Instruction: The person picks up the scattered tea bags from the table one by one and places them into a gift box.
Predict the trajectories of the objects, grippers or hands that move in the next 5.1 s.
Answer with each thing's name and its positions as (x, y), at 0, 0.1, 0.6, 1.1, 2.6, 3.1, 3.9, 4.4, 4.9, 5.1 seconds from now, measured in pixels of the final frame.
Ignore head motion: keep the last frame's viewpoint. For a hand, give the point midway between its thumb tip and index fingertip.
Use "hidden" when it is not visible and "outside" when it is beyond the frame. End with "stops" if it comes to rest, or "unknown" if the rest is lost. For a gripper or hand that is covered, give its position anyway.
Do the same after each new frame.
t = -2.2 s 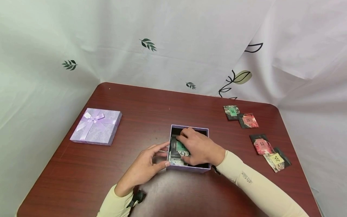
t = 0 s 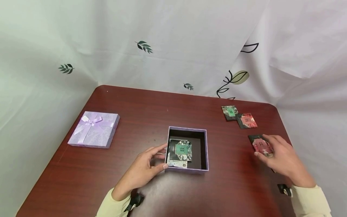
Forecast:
yellow and black tea bag: (274, 160) (274, 160) (276, 159) (276, 159) (272, 159) (274, 159) (276, 152) (259, 141) (238, 132) (230, 131)
right hand: (259, 146) (263, 148) (274, 154) (275, 157) (273, 158) (275, 158) (277, 152) (259, 140) (238, 129) (230, 129)

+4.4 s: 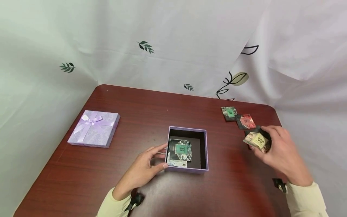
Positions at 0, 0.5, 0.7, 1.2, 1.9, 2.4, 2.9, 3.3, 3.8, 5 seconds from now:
yellow and black tea bag: (258, 140) (238, 131) (230, 130) (213, 132) (187, 142) (180, 148) (178, 150) stops
right hand: (258, 140) (238, 130) (230, 129) (210, 131) (183, 142) (176, 148) (173, 152) (172, 152) (181, 144) (249, 132)

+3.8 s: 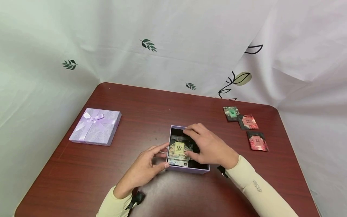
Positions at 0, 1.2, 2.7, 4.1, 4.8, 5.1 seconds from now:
red and black tea bag: (257, 141) (257, 141) (256, 140) (249, 132) (219, 129) (205, 131)
right hand: (182, 144) (251, 133) (257, 143) (250, 133) (219, 129) (204, 133)

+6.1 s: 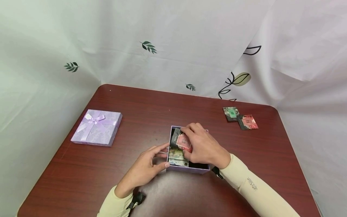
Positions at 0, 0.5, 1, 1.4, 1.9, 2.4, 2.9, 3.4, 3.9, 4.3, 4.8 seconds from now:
right hand: (181, 141) (178, 147) (177, 150) (177, 149) (183, 142) (203, 125) (226, 118) (241, 118) (245, 118) stops

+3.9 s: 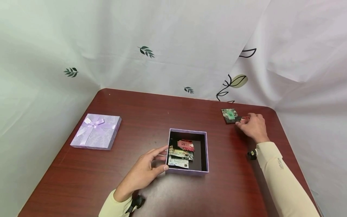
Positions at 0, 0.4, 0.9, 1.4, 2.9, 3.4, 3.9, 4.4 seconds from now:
red and black tea bag: (243, 121) (243, 121) (243, 121) (243, 121) (227, 118) (212, 124) (193, 137) (179, 150)
right hand: (243, 119) (242, 122) (242, 122) (243, 122) (223, 119) (208, 126) (187, 139) (173, 151)

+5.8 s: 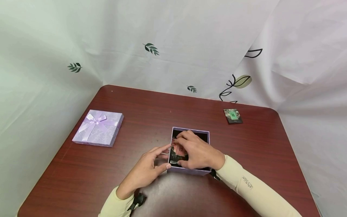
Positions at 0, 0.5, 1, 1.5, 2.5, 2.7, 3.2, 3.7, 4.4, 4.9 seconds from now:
red and black tea bag: (179, 153) (183, 143) stops
green and black tea bag: (233, 116) (233, 116) (233, 116) (233, 116) (233, 114) (233, 114) (233, 115) (232, 114) (226, 114) (220, 116)
right hand: (173, 154) (183, 141) (206, 118) (225, 110) (231, 116) (232, 116) (232, 116) (232, 116) (225, 115) (218, 117)

